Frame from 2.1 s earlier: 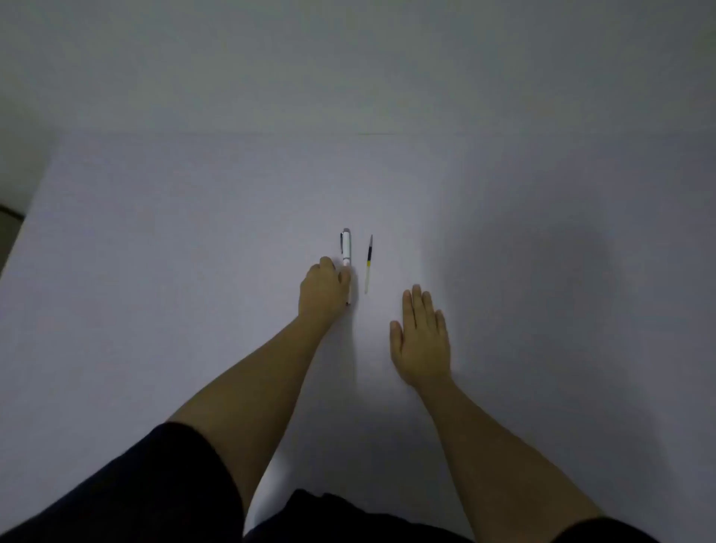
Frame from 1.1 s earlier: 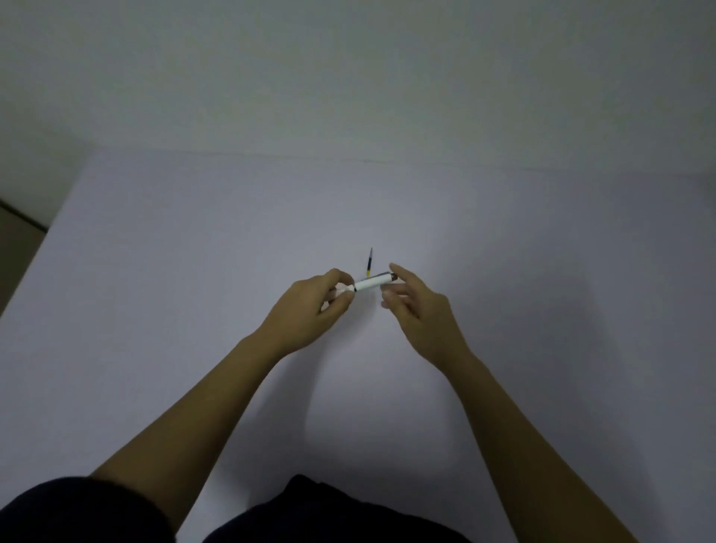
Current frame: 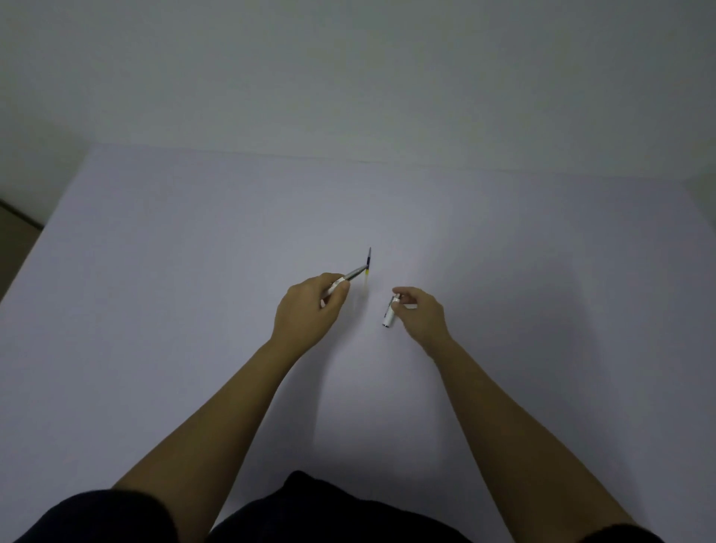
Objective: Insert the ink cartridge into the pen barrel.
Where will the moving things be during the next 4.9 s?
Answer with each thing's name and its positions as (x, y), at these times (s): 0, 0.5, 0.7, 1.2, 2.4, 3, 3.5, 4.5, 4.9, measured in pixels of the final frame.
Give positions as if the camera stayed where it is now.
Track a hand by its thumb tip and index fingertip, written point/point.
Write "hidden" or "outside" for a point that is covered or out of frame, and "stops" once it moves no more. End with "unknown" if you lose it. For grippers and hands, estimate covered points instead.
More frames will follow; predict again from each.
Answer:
white pen barrel: (332, 288) (332, 283) (330, 284) (329, 282) (353, 291) (352, 285) (353, 285) (353, 277) (356, 275)
silver pen tip section: (356, 272) (354, 266) (351, 266) (363, 268) (385, 294) (392, 285) (385, 287) (392, 273) (391, 268)
left hand: (340, 279)/(343, 282) (340, 274)/(343, 276) (338, 274)/(341, 277) (340, 277)/(342, 286) (358, 288)/(362, 290) (360, 285)/(363, 289) (360, 283)/(361, 291) (360, 277)/(368, 281) (362, 275)/(370, 270)
right hand: (396, 303)/(393, 292) (392, 303)/(393, 293) (393, 302)/(396, 292) (389, 254)/(379, 263) (386, 287)/(386, 294) (382, 284)/(384, 275) (386, 275)/(390, 287) (389, 270)/(389, 268) (393, 249)/(393, 259)

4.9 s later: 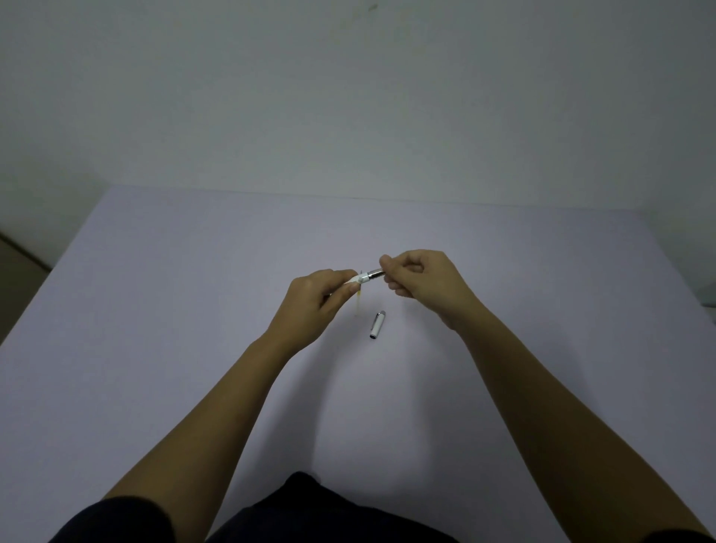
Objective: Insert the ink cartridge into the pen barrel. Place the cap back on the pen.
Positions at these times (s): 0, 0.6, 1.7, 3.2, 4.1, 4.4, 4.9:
white pen barrel: (349, 282) (347, 285) (342, 275) (335, 269) (330, 262) (319, 264) (311, 268)
silver pen tip section: (378, 272) (376, 277) (390, 324) (383, 324) stops
white ink cartridge with black tip: hidden hidden (356, 257) (372, 284) (369, 291) stops
clear ink cartridge with dark ink: (359, 293) (359, 293) (359, 293) (359, 293) (356, 288) (351, 288) (350, 277)
left hand: (354, 281)/(361, 278) (353, 282)/(360, 283) (347, 276)/(350, 277) (342, 267)/(340, 271) (336, 261)/(334, 264) (325, 262)/(322, 267) (317, 266)/(314, 270)
right hand: (379, 259)/(380, 267) (376, 272)/(379, 255) (387, 315)/(397, 316) (372, 264)/(375, 269) (359, 281)/(365, 282) (355, 282)/(359, 282) (360, 286)/(357, 285)

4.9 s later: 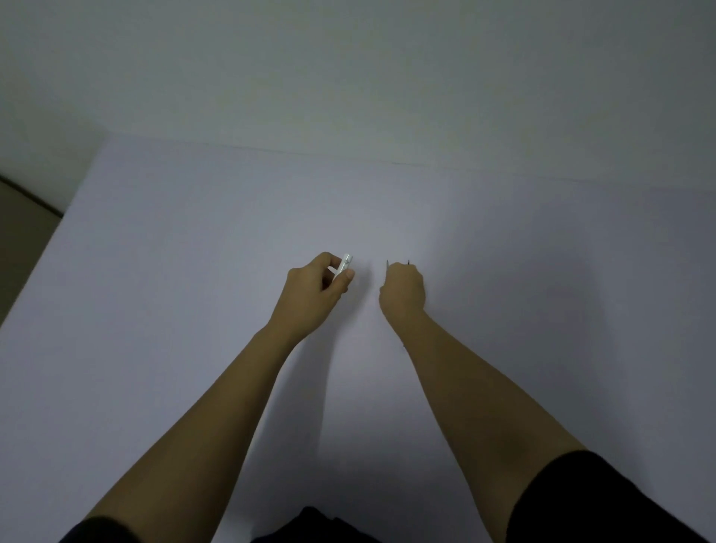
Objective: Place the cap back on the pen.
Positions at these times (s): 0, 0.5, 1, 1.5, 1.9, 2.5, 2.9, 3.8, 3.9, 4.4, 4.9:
white pen barrel: (340, 269) (337, 268) (374, 308) (388, 326) (393, 316) (388, 312) (384, 306) (376, 288) (375, 286) (377, 286) (376, 301)
silver pen tip section: (423, 336) (423, 336) (423, 336) (423, 336) (423, 336) (423, 336) (423, 336) (423, 336) (423, 336) (433, 344) (474, 269)
clear ink cartridge with dark ink: (386, 274) (378, 264) (455, 290) (484, 312) (457, 318) (435, 310) (429, 304) (414, 277) (411, 273) (411, 273) (414, 292)
left hand: (348, 267)/(344, 270) (347, 265)/(344, 267) (387, 310)/(395, 301) (400, 328)/(411, 322) (400, 321)/(413, 316) (396, 312)/(410, 312) (392, 309)/(403, 298) (386, 287)/(398, 282) (384, 285)/(396, 280) (384, 287)/(396, 281) (382, 302)/(391, 296)
right hand: (397, 283)/(394, 280) (378, 261)/(379, 257) (452, 280)/(454, 276) (474, 292)/(480, 289) (448, 301)/(452, 296) (453, 285)/(444, 280) (444, 286)/(436, 284) (438, 314)/(438, 310) (431, 320)/(435, 318) (436, 329)/(438, 326) (487, 262)/(491, 255)

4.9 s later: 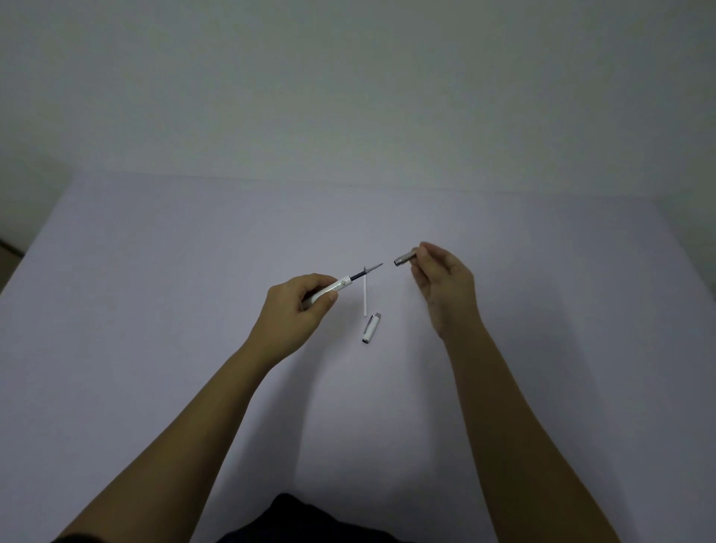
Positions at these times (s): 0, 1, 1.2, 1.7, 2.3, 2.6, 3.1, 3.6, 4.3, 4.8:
white pen barrel: (327, 290) (329, 293) (330, 295) (328, 293) (334, 294) (331, 294) (334, 297) stops
silver pen tip section: (406, 257) (371, 280) (375, 282) (368, 285) (368, 289) (373, 286) (373, 291) stops
left hand: (332, 291)/(339, 285) (334, 293)/(347, 288) (334, 296)/(347, 288) (329, 294)/(342, 290) (332, 294)/(346, 290) (331, 295)/(346, 289) (333, 296)/(349, 289) stops
right hand: (419, 253)/(420, 247) (380, 273)/(382, 268) (382, 278)/(380, 276) (372, 280)/(372, 283) (369, 285)/(368, 270) (367, 289)/(366, 273) (366, 291)/(366, 281) (366, 298)/(368, 293) (367, 298)/(367, 282) (372, 288)/(371, 283)

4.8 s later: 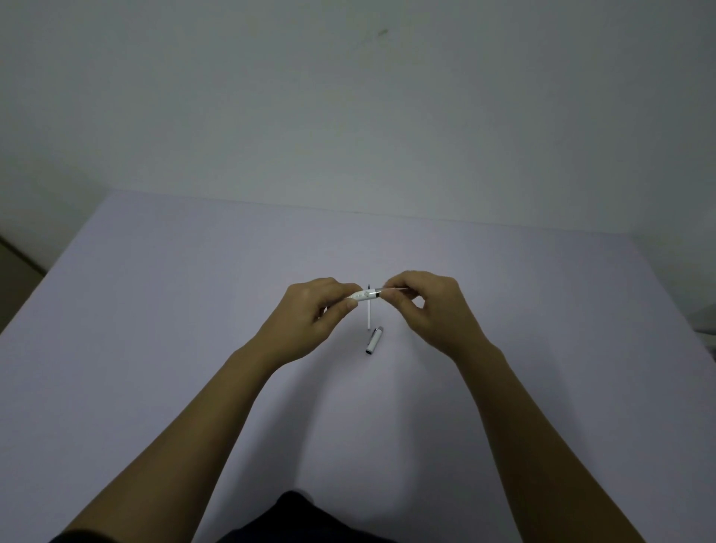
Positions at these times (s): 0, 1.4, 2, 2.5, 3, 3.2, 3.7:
white pen barrel: (354, 297) (331, 290) (337, 292) (344, 288) (345, 296) (343, 299) (344, 306)
white pen cap with clip: (374, 340) (383, 323) (401, 268) (380, 271) (369, 271) (355, 278) (347, 289)
silver pen tip section: (386, 291) (363, 278) (367, 281) hidden hidden hidden hidden
left hand: (352, 297)/(366, 291) (331, 289)/(341, 285) (337, 292)/(344, 290) (340, 289)/(346, 288) (348, 294)/(349, 296) (344, 302)/(334, 321) (345, 309)/(344, 319)
right hand: (383, 290)/(382, 287) (382, 315)/(383, 321) (404, 262)/(401, 263) (381, 267)/(373, 269) (376, 261)/(367, 264) (390, 286)/(383, 294) (381, 331)/(394, 312)

